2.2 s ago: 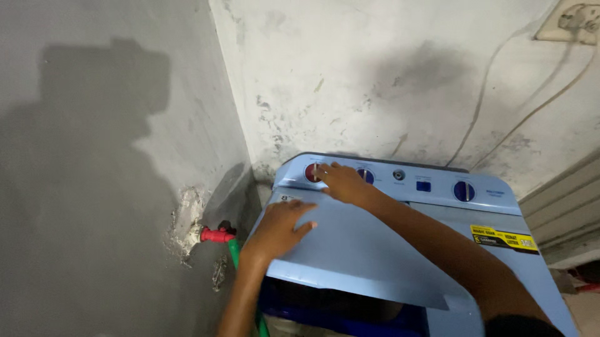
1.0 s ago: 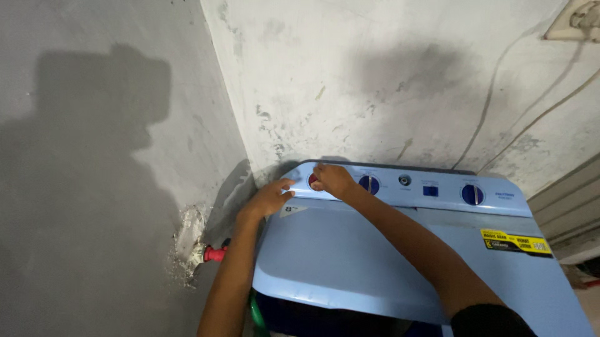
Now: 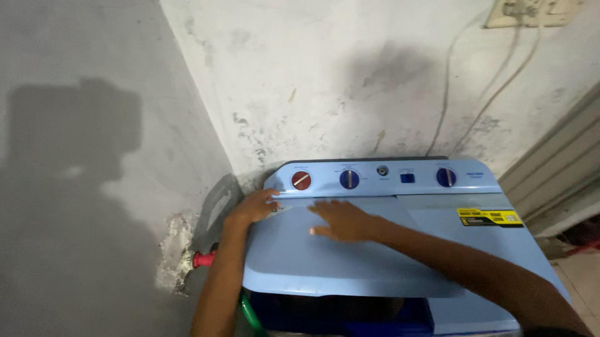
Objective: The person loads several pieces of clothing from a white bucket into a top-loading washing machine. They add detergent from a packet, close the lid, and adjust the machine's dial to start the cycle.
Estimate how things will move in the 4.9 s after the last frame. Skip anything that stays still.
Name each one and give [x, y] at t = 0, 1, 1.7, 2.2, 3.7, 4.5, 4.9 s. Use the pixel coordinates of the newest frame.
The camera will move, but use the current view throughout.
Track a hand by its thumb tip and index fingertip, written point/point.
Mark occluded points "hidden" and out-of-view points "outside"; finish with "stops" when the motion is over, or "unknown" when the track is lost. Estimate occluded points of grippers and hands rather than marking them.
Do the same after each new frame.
light blue washing machine lid: [345, 249] [327, 209] [320, 159] [320, 169] stops
left hand: [277, 205]/[276, 194] [295, 226]/[291, 205] [287, 134]/[279, 117] [314, 206]/[297, 192] [316, 256]/[325, 251] stops
right hand: [313, 233]/[311, 207] [379, 226]/[372, 201] [361, 159]/[367, 126] [375, 203]/[371, 193] [394, 223]/[377, 227] [390, 228]/[376, 227] [388, 228]/[376, 227]

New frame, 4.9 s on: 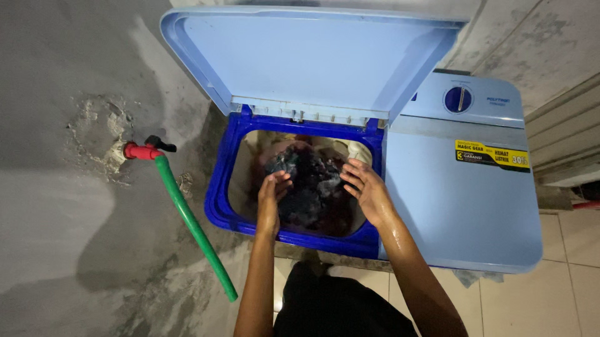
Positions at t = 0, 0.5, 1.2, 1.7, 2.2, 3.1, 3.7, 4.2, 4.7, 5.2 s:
bundle of wet pink and dark clothes: [309, 185] [309, 185] [295, 176] [298, 184] [287, 181] [294, 177] [288, 173] [297, 189] [293, 179] [297, 183]
left hand: [271, 178]/[283, 173] [262, 179]/[272, 173] [247, 156]/[260, 154] [261, 178]/[272, 175] [250, 158]/[263, 158] [280, 189]/[287, 187] [249, 156]/[259, 155] [269, 186]/[275, 182] [260, 163]/[269, 166] [259, 176]/[265, 176]
right hand: [363, 167]/[351, 160] [306, 186]/[310, 163] [310, 197]/[312, 176] [315, 172]/[318, 155] [290, 169]/[292, 152] [281, 167]/[283, 156] [295, 210]/[297, 201] [308, 186]/[313, 180] [299, 174]/[306, 170] [307, 165]/[306, 141]

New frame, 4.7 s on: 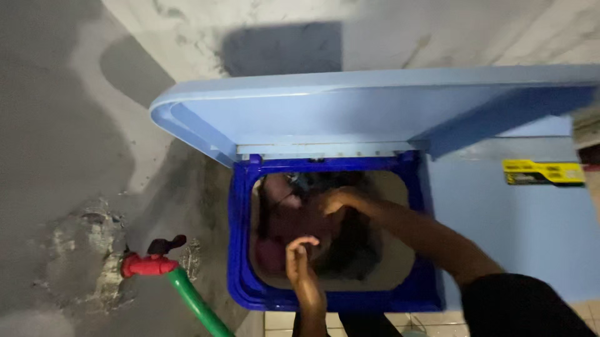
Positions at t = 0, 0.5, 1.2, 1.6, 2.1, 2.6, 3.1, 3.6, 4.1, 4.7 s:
bundle of wet pink and dark clothes: [317, 225] [348, 266] stops
left hand: [299, 243]/[309, 242] [304, 264]/[309, 260] [311, 257]/[314, 250] [312, 259]/[315, 251] [312, 260]/[316, 252] [314, 259]/[317, 250] [314, 260]/[316, 252] [315, 260]/[318, 252] [313, 259]/[317, 251] [312, 255]/[316, 246]
right hand: [321, 216]/[327, 209] [356, 238]/[351, 208] [376, 242]/[371, 221] [378, 237]/[371, 218] [376, 239]/[371, 222] [422, 232]/[433, 207] [431, 227]/[448, 199] [435, 229]/[443, 197] [436, 233]/[440, 197] [433, 235]/[437, 198]

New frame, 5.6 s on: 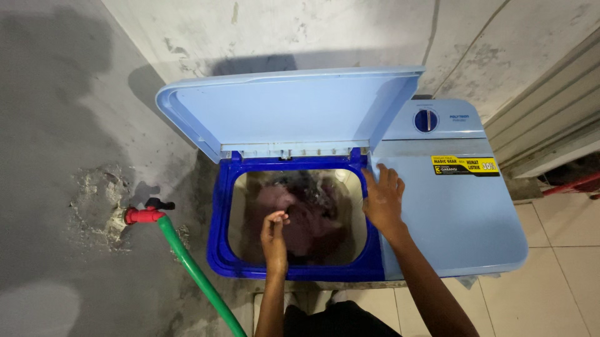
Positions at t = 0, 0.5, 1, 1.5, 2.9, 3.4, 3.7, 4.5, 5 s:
left hand: [279, 217]/[284, 214] [278, 219]/[284, 216] [276, 215]/[282, 211] [272, 212]/[277, 209] [277, 215]/[280, 210] [276, 210]/[280, 206] [272, 210]/[275, 206] [267, 205]/[271, 201] [267, 206]/[272, 202]
right hand: [371, 199]/[364, 168] [371, 200]/[366, 170] [371, 194]/[367, 165] [371, 200]/[367, 171] [293, 229]/[290, 212] [294, 223]/[290, 208] [304, 222]/[304, 211] [301, 227]/[303, 220] [304, 226]/[307, 220]

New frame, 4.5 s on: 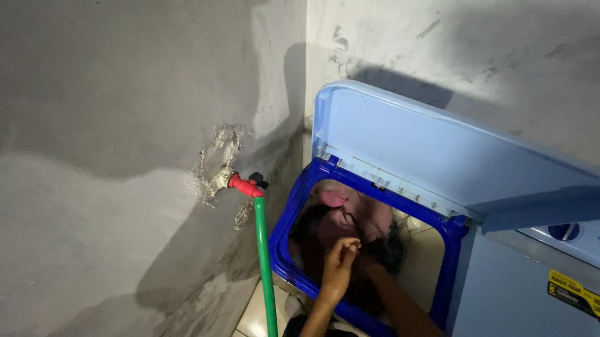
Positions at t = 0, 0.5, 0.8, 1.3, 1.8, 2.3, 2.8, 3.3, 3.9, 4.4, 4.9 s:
left hand: [355, 246]/[358, 243] [354, 248]/[358, 245] [356, 247]/[360, 244] [365, 245]/[368, 244] [389, 263]/[386, 254] [386, 268]/[385, 258] [382, 270]/[382, 260] [382, 271]/[381, 262] [383, 274]/[383, 264] [364, 271]/[363, 263] [342, 254]/[341, 248]
right hand: [349, 266]/[353, 259] [352, 266]/[357, 261] [355, 265]/[360, 261] [349, 260]/[354, 258] [379, 275]/[382, 274] [383, 277]/[384, 272] [379, 277]/[381, 274] [380, 282]/[380, 279] [371, 281]/[373, 275] [351, 243]/[350, 237] [348, 252]/[348, 247]

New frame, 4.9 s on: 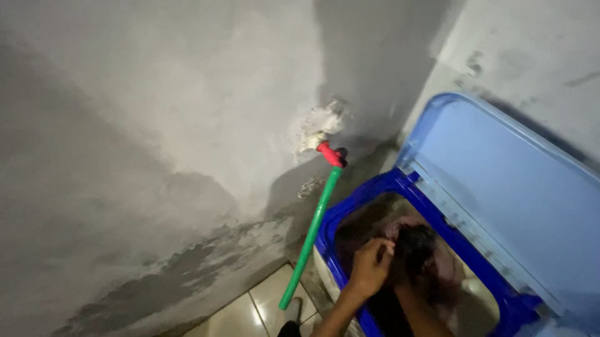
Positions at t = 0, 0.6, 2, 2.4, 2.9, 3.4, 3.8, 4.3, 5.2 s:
left hand: [391, 249]/[391, 244] [388, 243]/[388, 239] [369, 260]/[368, 254] [366, 256]/[367, 250] [359, 252]/[360, 246] [358, 250]/[359, 246] [360, 257]/[362, 252] [361, 266]/[362, 260] [362, 267]/[364, 261]
right hand: [377, 265]/[379, 262] [395, 270]/[397, 266] [376, 238]/[377, 233] [378, 226]/[379, 221] [379, 232]/[381, 227] [380, 236]/[382, 231] [380, 231]/[381, 226] [376, 231]/[375, 221] [366, 244]/[364, 237]

